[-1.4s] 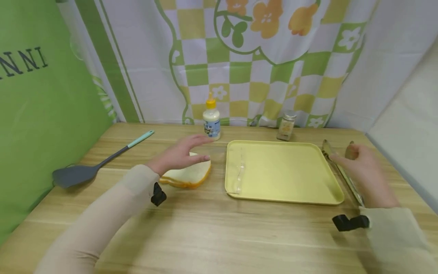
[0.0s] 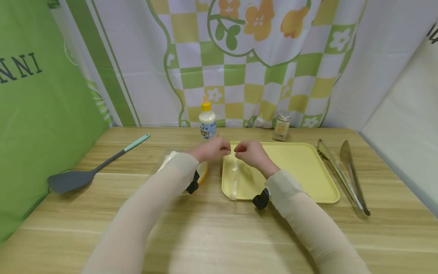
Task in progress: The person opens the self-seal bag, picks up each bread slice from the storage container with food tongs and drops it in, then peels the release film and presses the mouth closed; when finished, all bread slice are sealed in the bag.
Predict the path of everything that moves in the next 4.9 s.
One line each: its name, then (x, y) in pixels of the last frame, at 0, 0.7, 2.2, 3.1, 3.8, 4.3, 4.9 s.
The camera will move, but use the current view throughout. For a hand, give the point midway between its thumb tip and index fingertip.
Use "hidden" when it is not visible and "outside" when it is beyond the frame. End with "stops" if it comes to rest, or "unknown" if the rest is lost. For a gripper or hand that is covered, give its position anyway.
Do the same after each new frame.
clear self-seal bag with bread slices: (190, 172) (186, 171) (187, 171) (187, 171) (180, 171) stops
thin clear release film strip: (235, 174) (236, 178) (237, 178) (236, 177) (238, 169) (244, 169) (250, 168)
left hand: (232, 153) (234, 157) (234, 159) (234, 159) (222, 153) (220, 149) (218, 148)
right hand: (239, 152) (240, 157) (241, 159) (242, 162) (251, 161) (266, 162) (283, 156)

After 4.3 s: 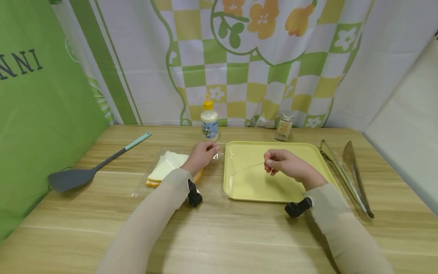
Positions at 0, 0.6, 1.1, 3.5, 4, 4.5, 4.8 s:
clear self-seal bag with bread slices: (179, 170) (179, 170) (178, 170) (177, 171) (181, 167) (189, 158) (190, 154)
thin clear release film strip: (246, 169) (250, 169) (259, 163) (292, 201) (290, 212) stops
left hand: (222, 149) (220, 148) (220, 148) (216, 144) (216, 136) (210, 114) (210, 107)
right hand: (268, 163) (286, 157) (306, 151) (327, 191) (324, 185) (297, 180) (278, 182)

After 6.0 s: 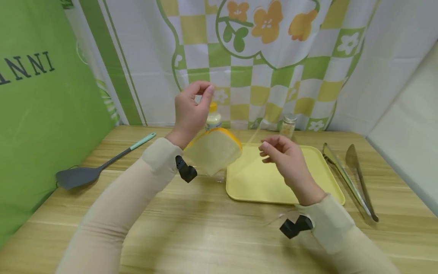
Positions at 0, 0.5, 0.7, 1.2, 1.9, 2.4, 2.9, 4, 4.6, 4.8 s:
clear self-seal bag with bread slices: (214, 145) (200, 138) (194, 139) (192, 148) (193, 155) (194, 156) (193, 158) (194, 161) stops
left hand: (216, 89) (161, 91) (149, 104) (152, 116) (150, 120) (152, 123) (149, 136) (149, 145) (155, 146) (158, 142)
right hand: (262, 144) (237, 105) (225, 106) (227, 113) (227, 111) (233, 112) (240, 123) (237, 131) (237, 126) (239, 120)

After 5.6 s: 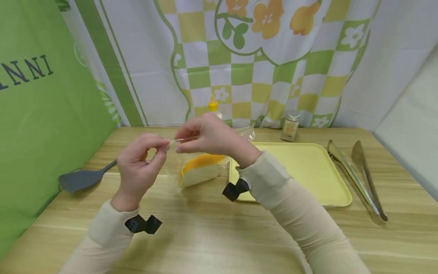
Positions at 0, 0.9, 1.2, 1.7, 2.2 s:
clear self-seal bag with bread slices: (201, 165) (193, 170) (191, 171) (180, 185) hidden
left hand: (171, 144) (149, 146) (144, 145) (134, 128) unknown
right hand: (181, 148) (228, 140) (230, 135) (226, 139) unknown

